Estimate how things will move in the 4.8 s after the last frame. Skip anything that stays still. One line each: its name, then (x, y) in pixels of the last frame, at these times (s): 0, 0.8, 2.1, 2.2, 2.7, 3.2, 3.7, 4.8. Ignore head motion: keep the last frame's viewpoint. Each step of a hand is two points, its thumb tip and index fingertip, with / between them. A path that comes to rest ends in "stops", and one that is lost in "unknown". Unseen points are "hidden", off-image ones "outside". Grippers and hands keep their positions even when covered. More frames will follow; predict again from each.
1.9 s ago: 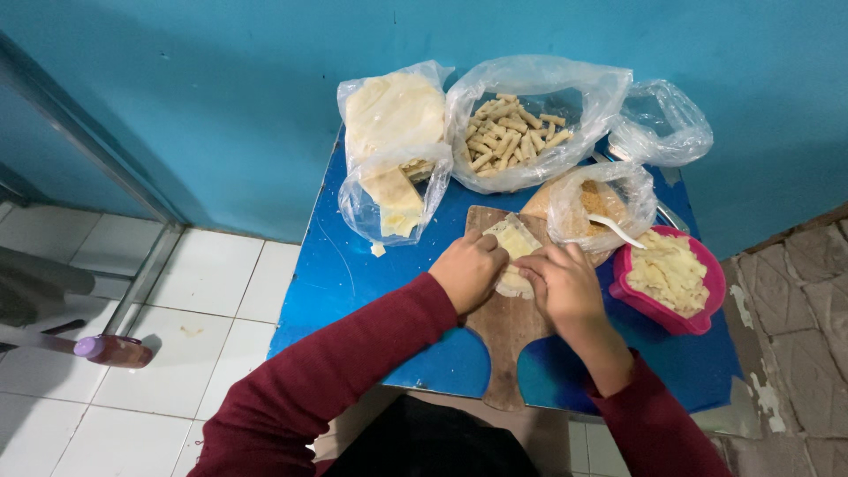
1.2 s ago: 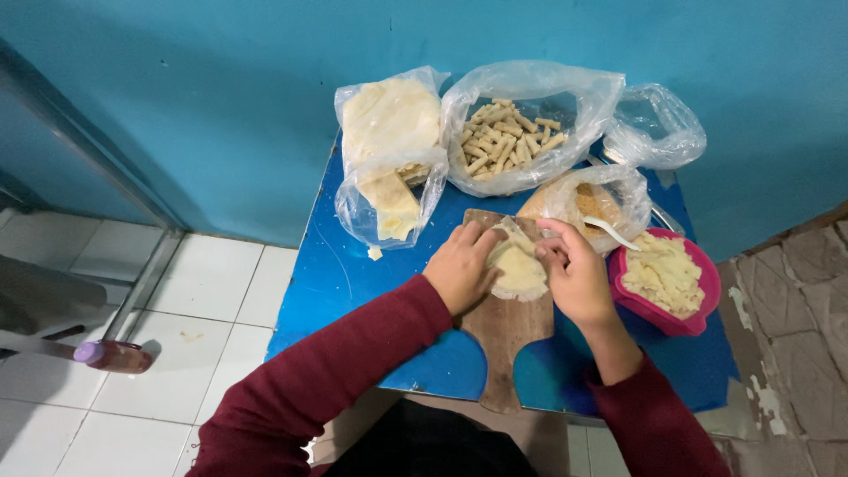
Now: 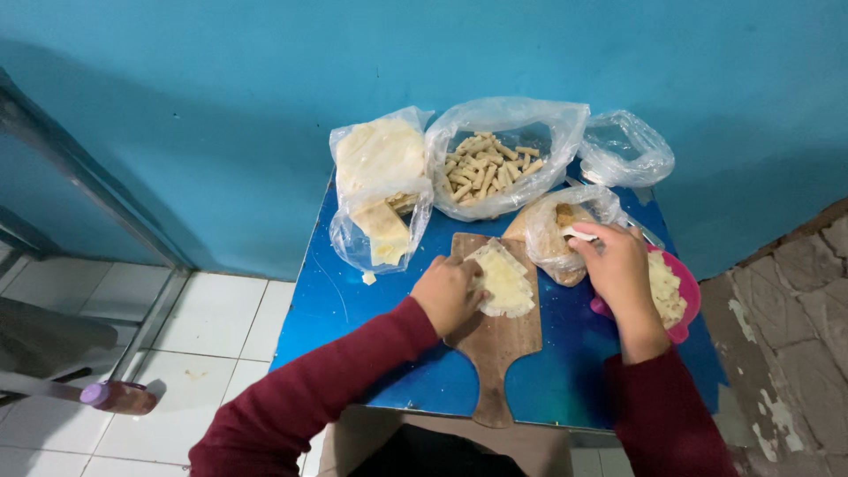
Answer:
white plastic spoon: (578, 233) (606, 227) (547, 287) (540, 289) (537, 285) (595, 249) stops
left hand: (484, 294)/(476, 277) (485, 295)/(481, 290) (485, 294)/(485, 281) (485, 294)/(486, 280) (487, 291)/(491, 275) (494, 293)/(500, 277) (500, 290)/(509, 274) (498, 302)/(502, 296)
right hand: (571, 240)/(576, 225) (627, 215)/(620, 215) (571, 282)/(562, 277) (562, 285)/(553, 282) (559, 290)/(552, 281) (618, 252)/(613, 246) (537, 299)/(543, 294) (521, 301)/(519, 290)

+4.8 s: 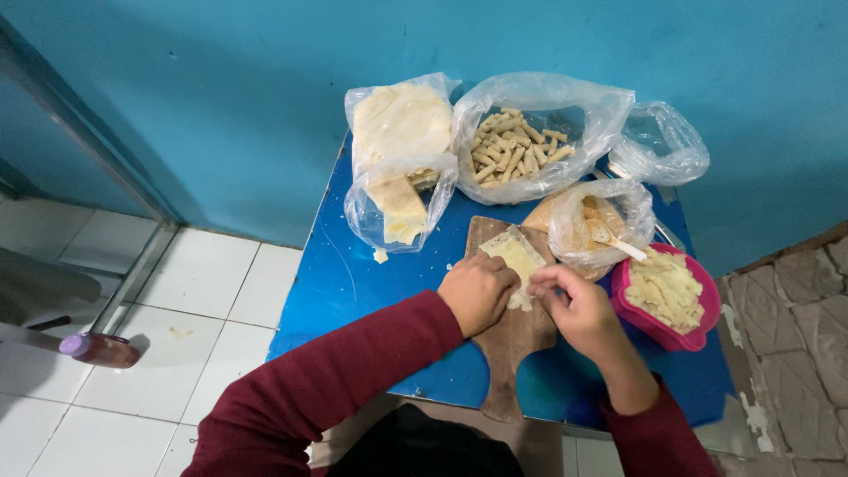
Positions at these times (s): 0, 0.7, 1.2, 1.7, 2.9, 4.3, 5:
thin pastry wrapper: (517, 264) (517, 259) (517, 258) (516, 256) (515, 262) (512, 238) (512, 235)
left hand: (510, 291)/(515, 285) (514, 287)/(511, 282) (514, 273)/(506, 276) (517, 275)/(509, 273) (509, 277)/(508, 271) (498, 266)/(504, 243) (513, 238)/(511, 228)
right hand: (535, 292)/(533, 281) (534, 289)/(534, 281) (535, 301)/(537, 277) (525, 280)/(535, 279) (520, 278)/(521, 273) (524, 264)/(513, 240) (579, 232)/(579, 222)

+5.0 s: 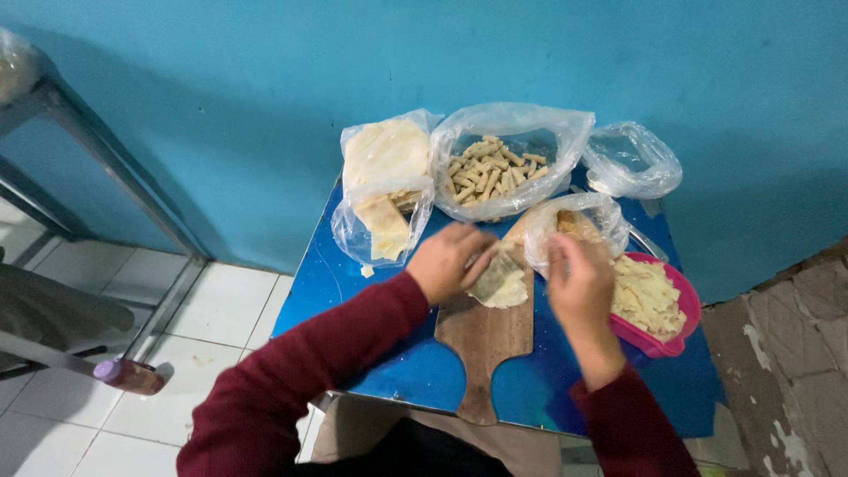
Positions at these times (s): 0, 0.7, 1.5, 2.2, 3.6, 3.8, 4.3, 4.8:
white plastic spoon: (594, 254) (593, 252) (590, 248) (598, 250) (559, 270) (533, 284) (517, 290) (575, 252)
left hand: (491, 254)/(489, 245) (483, 286)/(470, 265) (484, 299)/(467, 273) (485, 297)/(481, 281) (483, 286)/(479, 267) (482, 285)/(480, 267) (487, 284)/(485, 267) (498, 282)/(499, 267)
right hand: (554, 245)/(553, 236) (581, 257)/(595, 244) (606, 243)/(597, 239) (619, 245)/(609, 241) (595, 266)/(583, 261) (561, 282)/(550, 276) (539, 323)/(530, 310) (544, 277)/(547, 264)

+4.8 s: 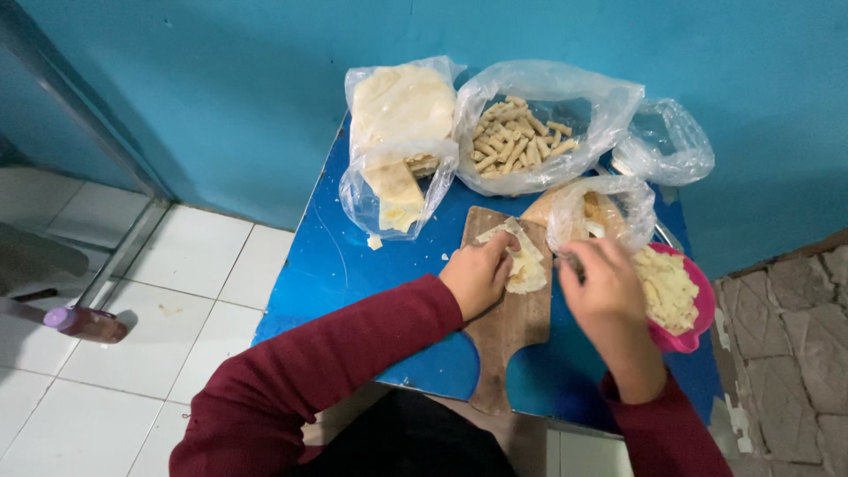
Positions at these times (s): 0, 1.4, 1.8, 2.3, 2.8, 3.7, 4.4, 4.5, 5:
left hand: (511, 260)/(514, 245) (513, 282)/(510, 264) (511, 256)/(509, 246) (504, 269)/(509, 255) (495, 258)/(508, 254) (503, 255)/(512, 253) (511, 266)/(510, 247) (511, 266)/(511, 246) (515, 265)/(514, 258)
right hand: (563, 261)/(567, 247) (526, 269)/(530, 265) (525, 264)/(534, 255) (517, 277)/(523, 261) (514, 261)/(521, 258) (514, 274)/(527, 260) (526, 262)/(526, 256) (527, 260)/(527, 253) (528, 257)/(528, 249)

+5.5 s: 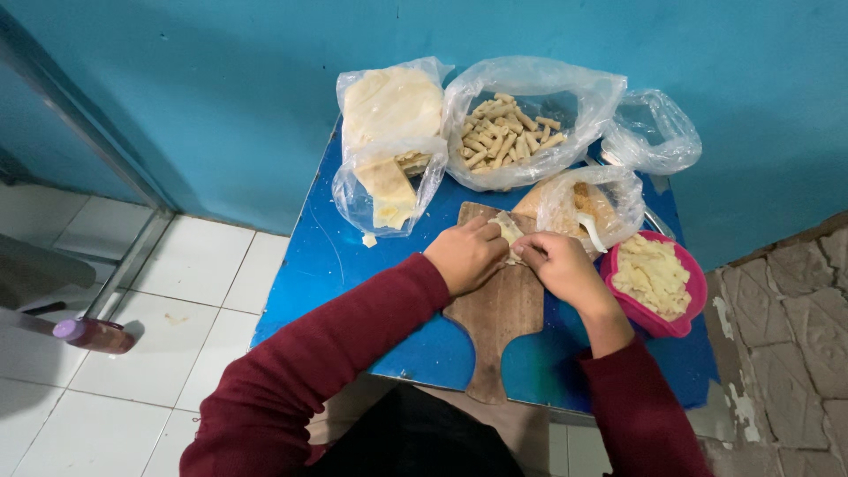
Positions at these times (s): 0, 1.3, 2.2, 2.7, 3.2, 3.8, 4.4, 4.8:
white plastic spoon: (591, 231) (591, 231) (591, 231) (588, 226) (585, 222) (607, 206) stops
thin pastry wrapper: (509, 237) (512, 241) (506, 227) (507, 222) hidden hidden (554, 125) hidden
left hand: (503, 261)/(501, 252) (503, 248)/(501, 241) (497, 245)/(502, 223) (497, 237)/(482, 219) (492, 248)/(480, 228) (516, 138)/(522, 131) (556, 116)/(550, 120) (549, 140)/(541, 124)
right hand: (517, 251)/(516, 246) (515, 247)/(518, 242) (523, 246)/(509, 233) (525, 229)/(523, 219) (581, 223)/(593, 205) (602, 212)/(614, 202) (622, 203)/(620, 201) (619, 203)/(618, 201)

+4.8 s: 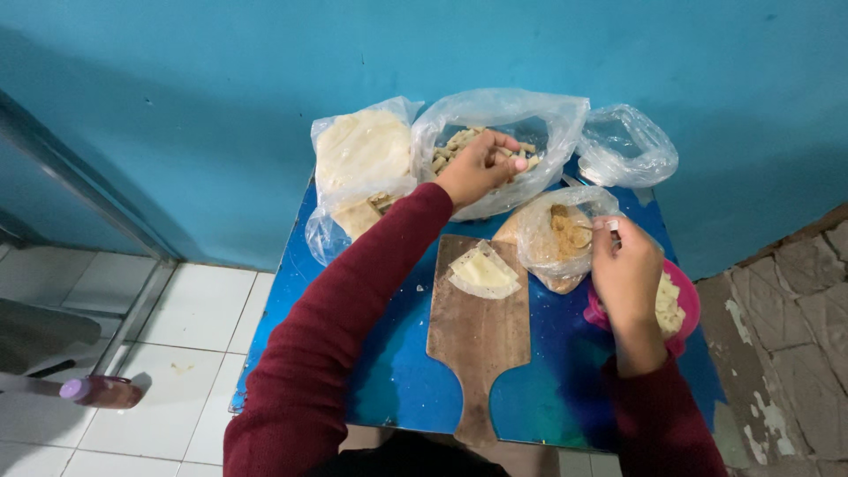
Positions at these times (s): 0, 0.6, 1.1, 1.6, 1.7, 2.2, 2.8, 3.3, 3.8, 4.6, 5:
white plastic spoon: (592, 228) (596, 236) (574, 241) (523, 264) (514, 265) (573, 242) (568, 247) stops
left hand: (523, 165)/(516, 149) (486, 201)/(481, 183) (466, 282)/(453, 261) (468, 276)/(459, 263) (469, 275)/(461, 263) (474, 276)/(475, 261) (486, 276)/(491, 258) (488, 279)/(493, 261) (486, 282)/(496, 264) (491, 270)/(485, 268) (488, 268)/(487, 263)
right hand: (600, 221)/(599, 219) (613, 227)/(604, 226) (611, 232)/(602, 232) (540, 257)/(532, 253) (530, 265)/(523, 260) (583, 246)/(579, 236) (521, 285)/(527, 285) (519, 284)/(528, 279) (516, 268)/(513, 259) (508, 278)/(514, 274) (499, 269)/(497, 265)

